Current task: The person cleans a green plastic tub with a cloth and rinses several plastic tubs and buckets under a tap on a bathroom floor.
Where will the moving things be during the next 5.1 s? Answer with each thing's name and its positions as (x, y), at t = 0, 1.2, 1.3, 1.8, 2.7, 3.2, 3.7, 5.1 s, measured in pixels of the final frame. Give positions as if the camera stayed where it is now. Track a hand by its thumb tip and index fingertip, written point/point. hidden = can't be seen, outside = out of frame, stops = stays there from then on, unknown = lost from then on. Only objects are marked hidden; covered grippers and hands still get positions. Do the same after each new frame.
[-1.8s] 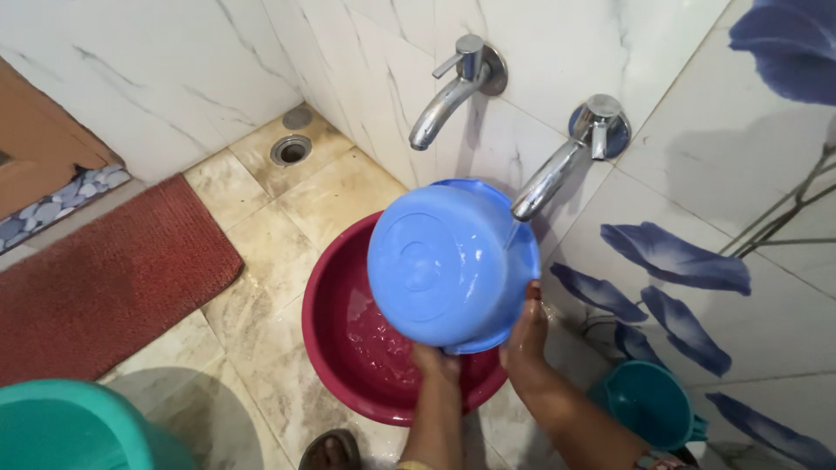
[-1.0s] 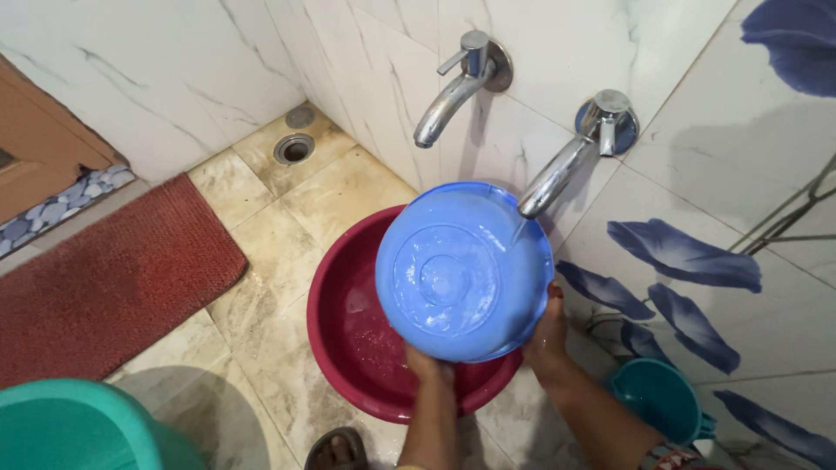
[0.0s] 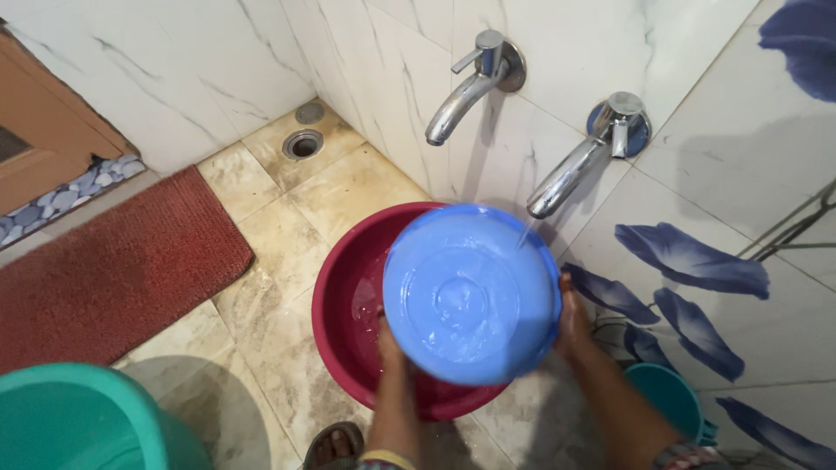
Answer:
small blue plastic tub: (472, 294) (439, 266) (450, 286) (467, 272) (466, 265) (480, 284) (466, 291) (447, 320)
left hand: (381, 310)/(402, 311) (403, 324)/(393, 300) (400, 335)/(382, 294) (424, 339)/(399, 300) (421, 327)/(385, 289) (417, 325)/(378, 284) (408, 332)/(393, 285) (376, 347)/(378, 323)
right hand: (569, 276)/(543, 273) (468, 348)/(449, 334) (501, 346)/(476, 332) (484, 368)/(458, 343) (503, 343)/(474, 330) (515, 341)/(493, 329) (510, 352)/(479, 331) (510, 383)/(496, 383)

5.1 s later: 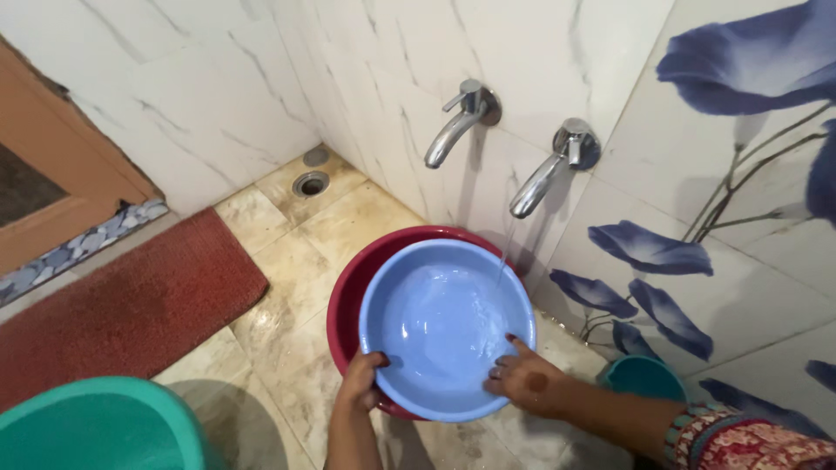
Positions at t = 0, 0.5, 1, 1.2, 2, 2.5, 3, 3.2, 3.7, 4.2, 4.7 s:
small blue plastic tub: (447, 329) (469, 311) (458, 296) (472, 319) (443, 311) (463, 316) (363, 371) (343, 373) (294, 400) (307, 359) (234, 309)
left hand: (384, 358)/(385, 338) (416, 336)/(414, 321) (410, 326)/(412, 325) (411, 339)/(410, 326) (379, 334)/(388, 333) (407, 347)/(416, 345) (344, 379)/(352, 379) (357, 395)/(369, 395) (358, 383)/(371, 382) (312, 392)/(325, 390) (259, 358)/(255, 359)
right hand: (506, 383)/(494, 383) (535, 364)/(517, 358) (535, 336)/(521, 335) (543, 383)/(521, 374) (524, 355)/(515, 345) (544, 361)/(532, 340) (439, 439)/(437, 432) (389, 446)/(401, 429) outside (377, 348)/(351, 310) (491, 423)/(474, 404)

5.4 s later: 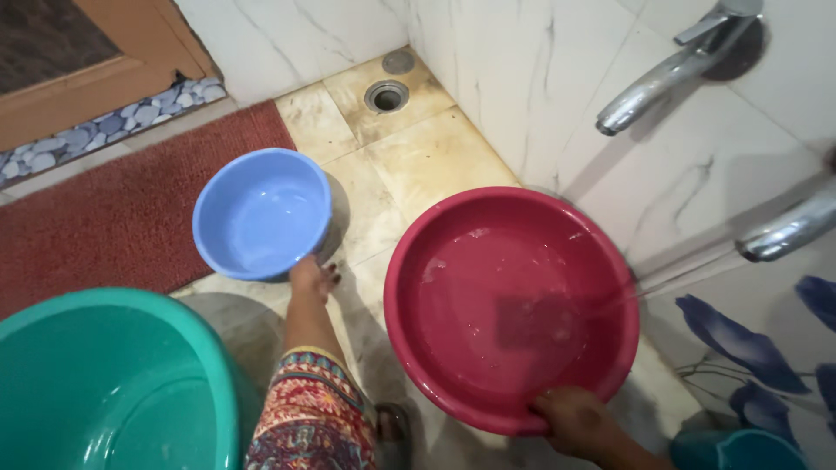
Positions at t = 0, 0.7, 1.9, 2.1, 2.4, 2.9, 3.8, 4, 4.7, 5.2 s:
large red plastic tub: (511, 309) (595, 349) outside outside outside outside (805, 432) (779, 442) (815, 444) (709, 386)
left hand: (308, 252)/(313, 253) (411, 305)/(405, 269) (486, 316)/(476, 260) (573, 324)/(555, 244) (675, 375)/(672, 307) (732, 355)/(747, 300) (691, 235)/(658, 212) (760, 302)/(733, 261) (578, 201)/(554, 195) (556, 204)/(537, 175)
right hand: (546, 427)/(536, 410) (536, 400)/(523, 392) (488, 445)/(487, 396) (493, 438)/(498, 400) (543, 382)/(528, 362) (732, 303)/(703, 293) (770, 332)/(752, 330) (771, 345)/(752, 347) (766, 322)/(744, 332) (704, 267)/(695, 270)

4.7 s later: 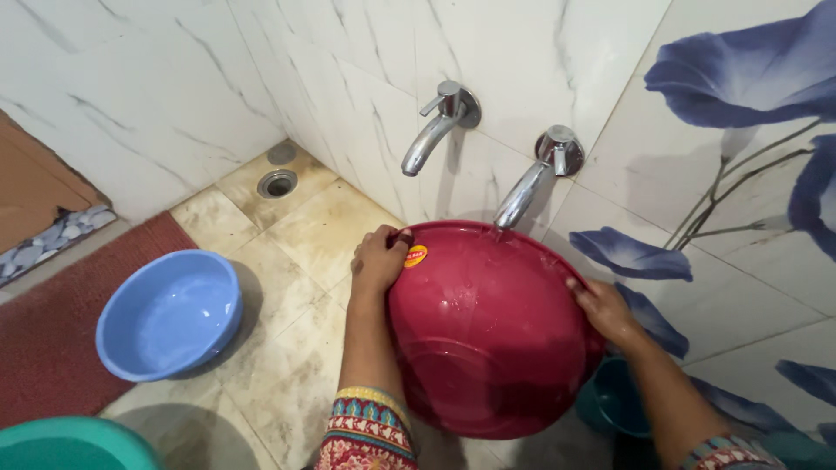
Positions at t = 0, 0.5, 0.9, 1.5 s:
large red plastic tub: (491, 326) (443, 319) (438, 321) (431, 315)
left hand: (407, 234)/(396, 234) (392, 240)/(376, 224) (375, 248)/(358, 231) (366, 246)/(346, 228)
right hand: (567, 280)/(565, 293) (517, 255)/(517, 259) (483, 240)/(489, 237) (506, 253)/(505, 256)

